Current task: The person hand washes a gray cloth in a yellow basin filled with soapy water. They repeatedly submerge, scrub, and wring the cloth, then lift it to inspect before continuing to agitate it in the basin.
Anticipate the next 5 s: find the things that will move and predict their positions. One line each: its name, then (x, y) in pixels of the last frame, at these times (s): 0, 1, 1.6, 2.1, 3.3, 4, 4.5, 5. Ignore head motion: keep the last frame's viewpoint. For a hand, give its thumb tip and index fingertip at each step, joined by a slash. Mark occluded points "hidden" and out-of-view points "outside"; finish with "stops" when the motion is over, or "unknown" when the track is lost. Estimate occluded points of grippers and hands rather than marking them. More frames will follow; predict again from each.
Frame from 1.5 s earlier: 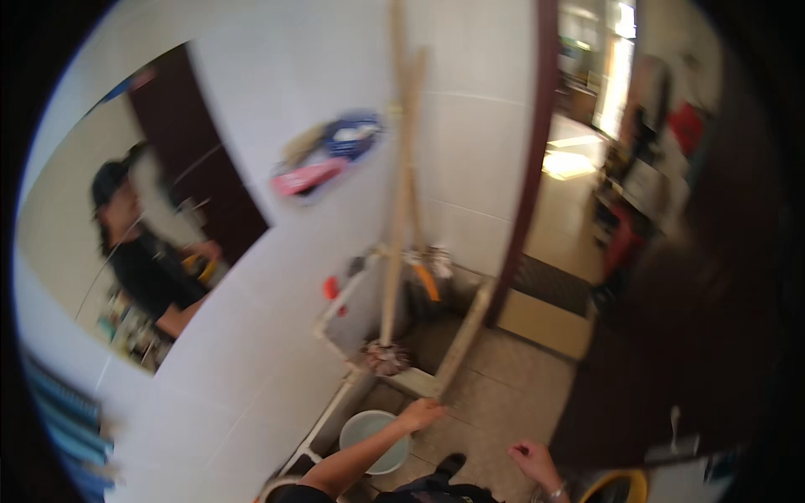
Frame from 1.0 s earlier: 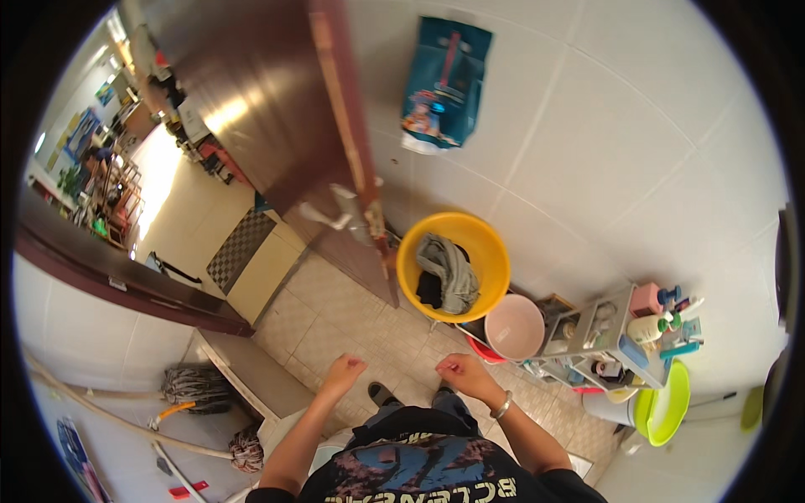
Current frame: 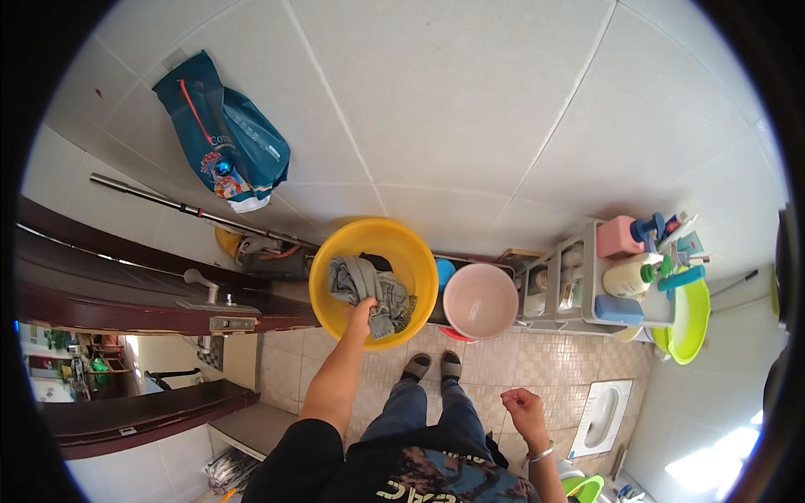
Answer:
gray cloth garment: (372, 293) (359, 290) (448, 340) (664, 447) (698, 310) (671, 315) (677, 315) (709, 314)
left hand: (375, 301)/(363, 303) (355, 277)/(361, 276) (403, 350)/(412, 316) (611, 446)/(619, 426) (666, 318)/(659, 312) (640, 346)/(634, 336) (658, 318)/(648, 315) (674, 309)/(672, 310)
right hand: (506, 398)/(503, 398) (472, 417)/(470, 416) (512, 410)/(511, 407) (603, 452)/(611, 435) (693, 332)/(698, 327) (659, 324)/(655, 309) (663, 310)/(662, 311) (703, 313)/(697, 305)

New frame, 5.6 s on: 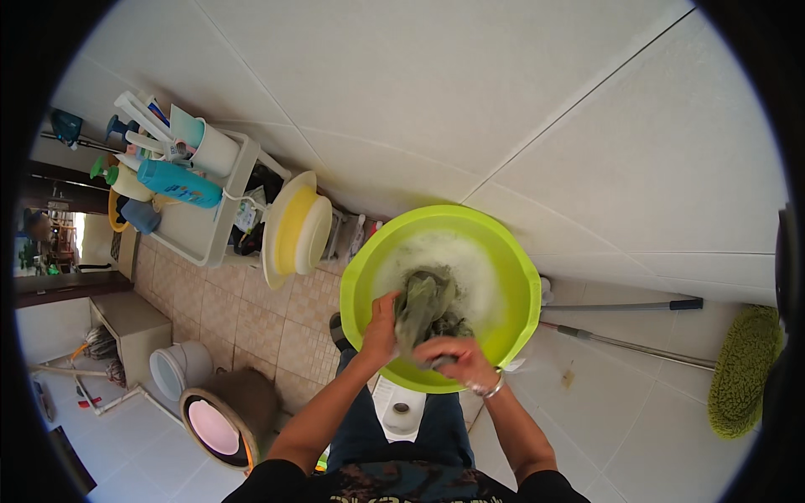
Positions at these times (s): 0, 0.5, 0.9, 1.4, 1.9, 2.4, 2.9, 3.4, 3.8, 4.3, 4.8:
gray cloth garment: (428, 314) (441, 307) (435, 306) (433, 301) (439, 304) (433, 307) (437, 294) (435, 313) (432, 313) (436, 287) (438, 306)
left hand: (405, 321)/(393, 294) (396, 275)/(397, 264) (416, 288)/(418, 262) (420, 260)/(430, 257) (431, 277)/(437, 277) (422, 281)/(418, 269) (426, 268)/(431, 255) (435, 270)/(436, 271) (418, 277)/(413, 264) (426, 266)/(431, 255) (424, 258)/(432, 262)
right hand: (443, 370)/(425, 355) (500, 287)/(498, 277) (456, 289)/(466, 267) (424, 287)/(432, 273) (418, 282)/(425, 288) (451, 282)/(465, 270) (406, 310)/(405, 301) (438, 275)/(444, 279) (448, 272)/(461, 264) (403, 300)/(409, 288) (450, 257)/(454, 259)

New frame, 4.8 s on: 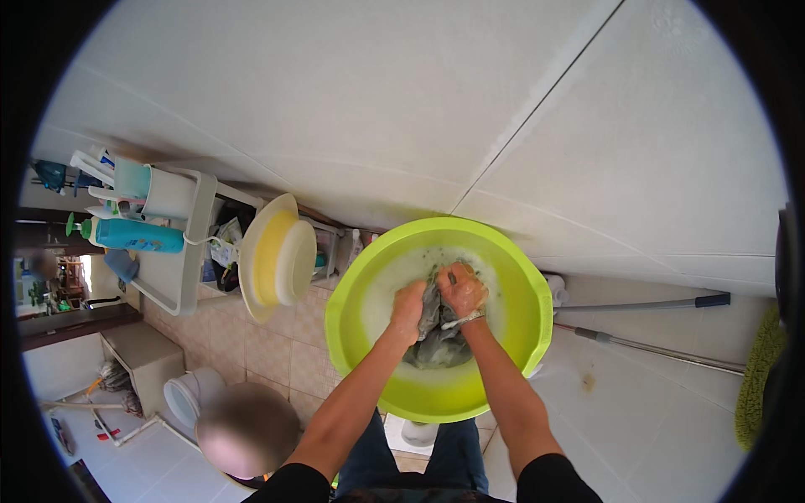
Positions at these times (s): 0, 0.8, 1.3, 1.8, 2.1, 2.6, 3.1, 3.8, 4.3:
gray cloth garment: (436, 324) (426, 311) (433, 315) (452, 320) (478, 323) (452, 312) (444, 332) (439, 328) (434, 317)
left hand: (417, 273)/(426, 276) (415, 276)/(427, 276) (397, 252)/(402, 262) (443, 241)/(442, 244) (450, 280)/(433, 261) (418, 351)/(419, 342) (433, 310)/(430, 292) (423, 276)/(438, 278) (416, 287)/(405, 278)
right hand: (444, 270)/(450, 271) (390, 329)/(394, 320) (463, 298)/(460, 292) (480, 339)/(474, 310) (515, 340)/(507, 315) (483, 327)/(479, 297) (458, 300)/(460, 281) (424, 295)/(431, 299) (449, 286)/(459, 272)

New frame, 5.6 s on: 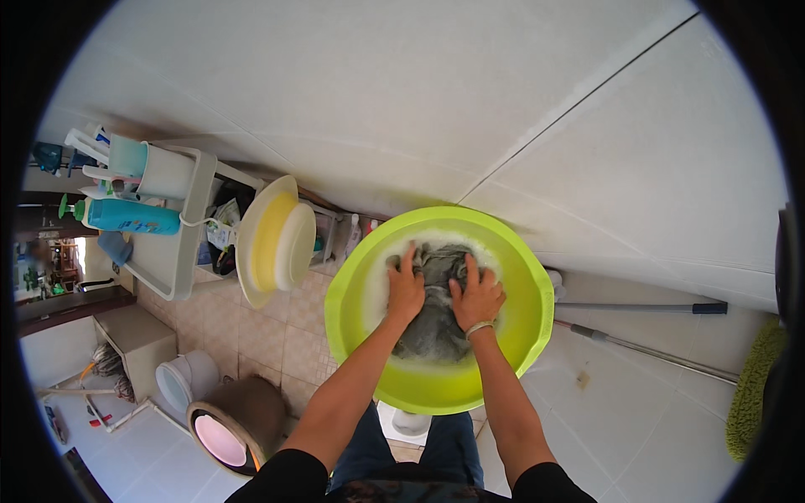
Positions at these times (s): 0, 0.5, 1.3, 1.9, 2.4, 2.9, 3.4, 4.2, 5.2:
gray cloth garment: (435, 306) (451, 302) (442, 303) (445, 305) (441, 318) (431, 319) (456, 306) (444, 329) (429, 342)
left hand: (419, 267)/(410, 253) (434, 262)/(450, 260) (428, 270)/(412, 254) (441, 266)/(459, 261) (436, 259)/(442, 272) (421, 272)/(420, 270) (427, 281)/(439, 283) (441, 331)/(440, 315) (399, 327)/(420, 307)
right hand: (452, 280)/(468, 261) (403, 322)/(407, 312) (464, 278)/(476, 263) (407, 337)/(407, 328) (453, 271)/(457, 274) (439, 266)/(446, 256) (427, 294)/(437, 297) (477, 316)/(467, 302) (446, 353)/(450, 309)

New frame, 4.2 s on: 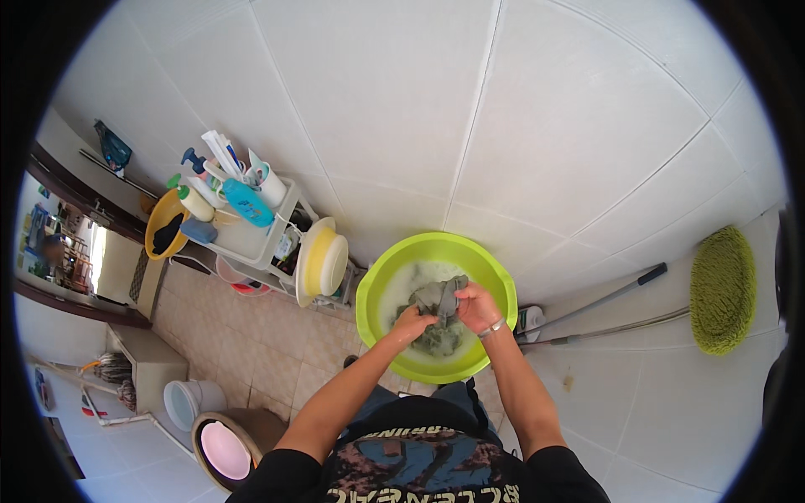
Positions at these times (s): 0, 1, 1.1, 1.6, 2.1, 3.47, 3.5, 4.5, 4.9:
gray cloth garment: (436, 312) (427, 317) (427, 313) (431, 313) (439, 322) (434, 323) (432, 324) (424, 329) (425, 326)
left hand: (435, 320)/(433, 313) (407, 294)/(419, 288) (406, 291)/(417, 282) (406, 296)/(408, 275) (393, 310)/(406, 290) (399, 287)/(407, 289) (398, 288)/(406, 290) (403, 325)/(412, 319) (405, 323)/(412, 315)
right hand: (456, 289)/(449, 282) (439, 327)/(439, 301) (438, 319)/(439, 300) (472, 296)/(459, 297) (487, 307)/(475, 303) (465, 317)/(453, 322) (461, 320)/(451, 323) (452, 336)/(459, 337) (446, 343)/(454, 347)

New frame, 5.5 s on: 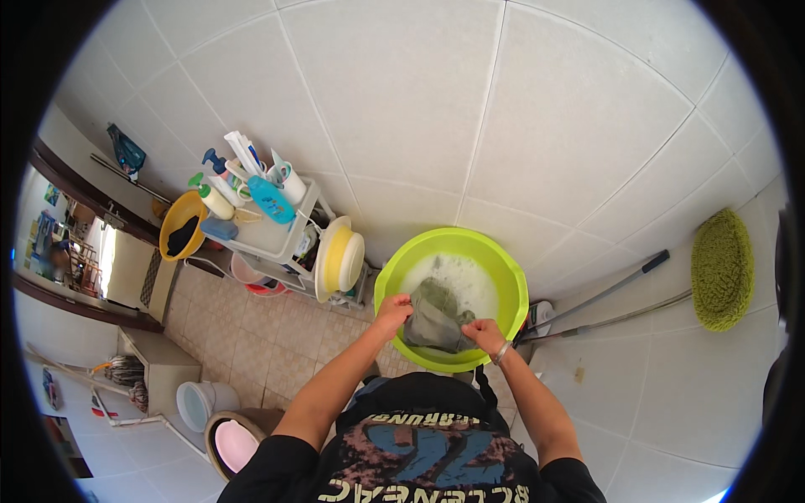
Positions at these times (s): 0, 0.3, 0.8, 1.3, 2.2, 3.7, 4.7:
left hand: (413, 309)/(416, 306) (411, 311)/(416, 307) (414, 316)/(414, 315) (415, 317)/(415, 315) (405, 312)/(410, 309) (420, 319)/(421, 324) (429, 327)/(437, 323)
right hand: (462, 328)/(465, 336) (461, 338)/(467, 341) (460, 334)/(464, 336) (465, 329)/(469, 330) (472, 325)/(480, 318) (459, 332)/(468, 336) (468, 326)/(472, 328)

